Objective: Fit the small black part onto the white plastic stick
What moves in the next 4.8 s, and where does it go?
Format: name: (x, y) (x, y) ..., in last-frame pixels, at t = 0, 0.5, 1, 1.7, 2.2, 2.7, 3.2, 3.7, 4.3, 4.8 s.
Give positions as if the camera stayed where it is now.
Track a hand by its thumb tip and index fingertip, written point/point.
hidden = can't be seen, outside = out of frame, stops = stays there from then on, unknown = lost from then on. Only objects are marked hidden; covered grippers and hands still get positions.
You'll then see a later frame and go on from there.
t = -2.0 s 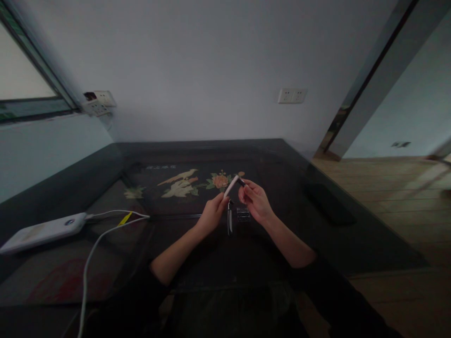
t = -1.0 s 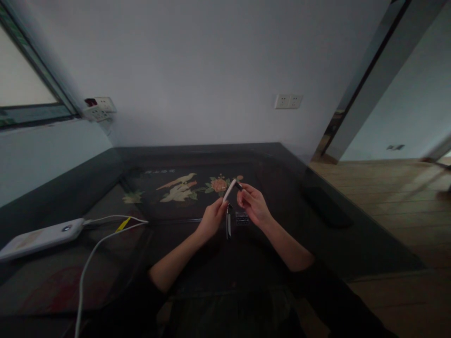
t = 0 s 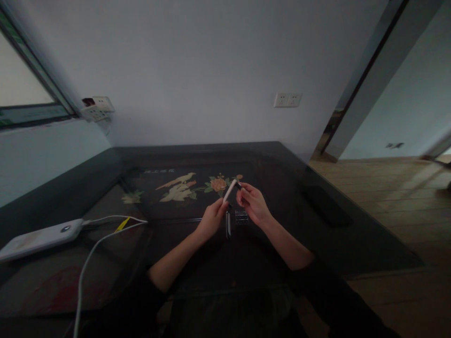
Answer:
white plastic stick: (226, 196) (229, 198) (228, 197) (225, 196) (230, 198) (227, 198) (229, 199) (222, 195) (218, 194) (217, 194)
small black part: (238, 185) (240, 184) (239, 185) (238, 184) (240, 184) (238, 185) (239, 184) (235, 183) (231, 189) (227, 195)
right hand: (240, 189)/(237, 186) (241, 189)/(236, 185) (240, 189)/(237, 186) (241, 189)/(237, 185) (241, 188)/(236, 185) (241, 189)/(237, 185) (243, 187)/(236, 183) (242, 187)/(233, 185) (233, 194)/(228, 189) (224, 204)/(223, 192)

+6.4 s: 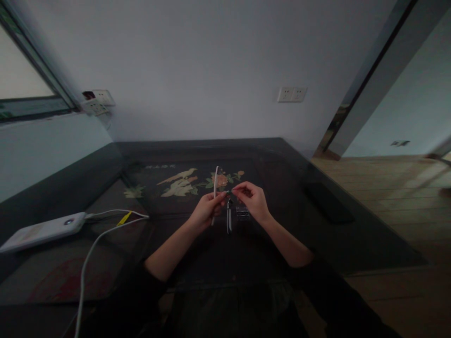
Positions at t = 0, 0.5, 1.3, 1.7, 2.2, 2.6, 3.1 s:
white plastic stick: (215, 194) (214, 196) (215, 195) (215, 194) (227, 196) stops
small black part: (230, 193) (227, 195) (225, 196) (227, 192) (241, 179) stops
left hand: (228, 194)/(225, 201) (224, 191)/(226, 195) (227, 196)/(224, 199) (224, 192)/(226, 197) (234, 200)/(230, 208) (233, 200)/(229, 207) (232, 197)/(229, 208)
right hand: (232, 191)/(233, 192) (229, 199)/(230, 200) (226, 208)/(221, 192) (228, 202)/(225, 188) (244, 183)/(238, 179) stops

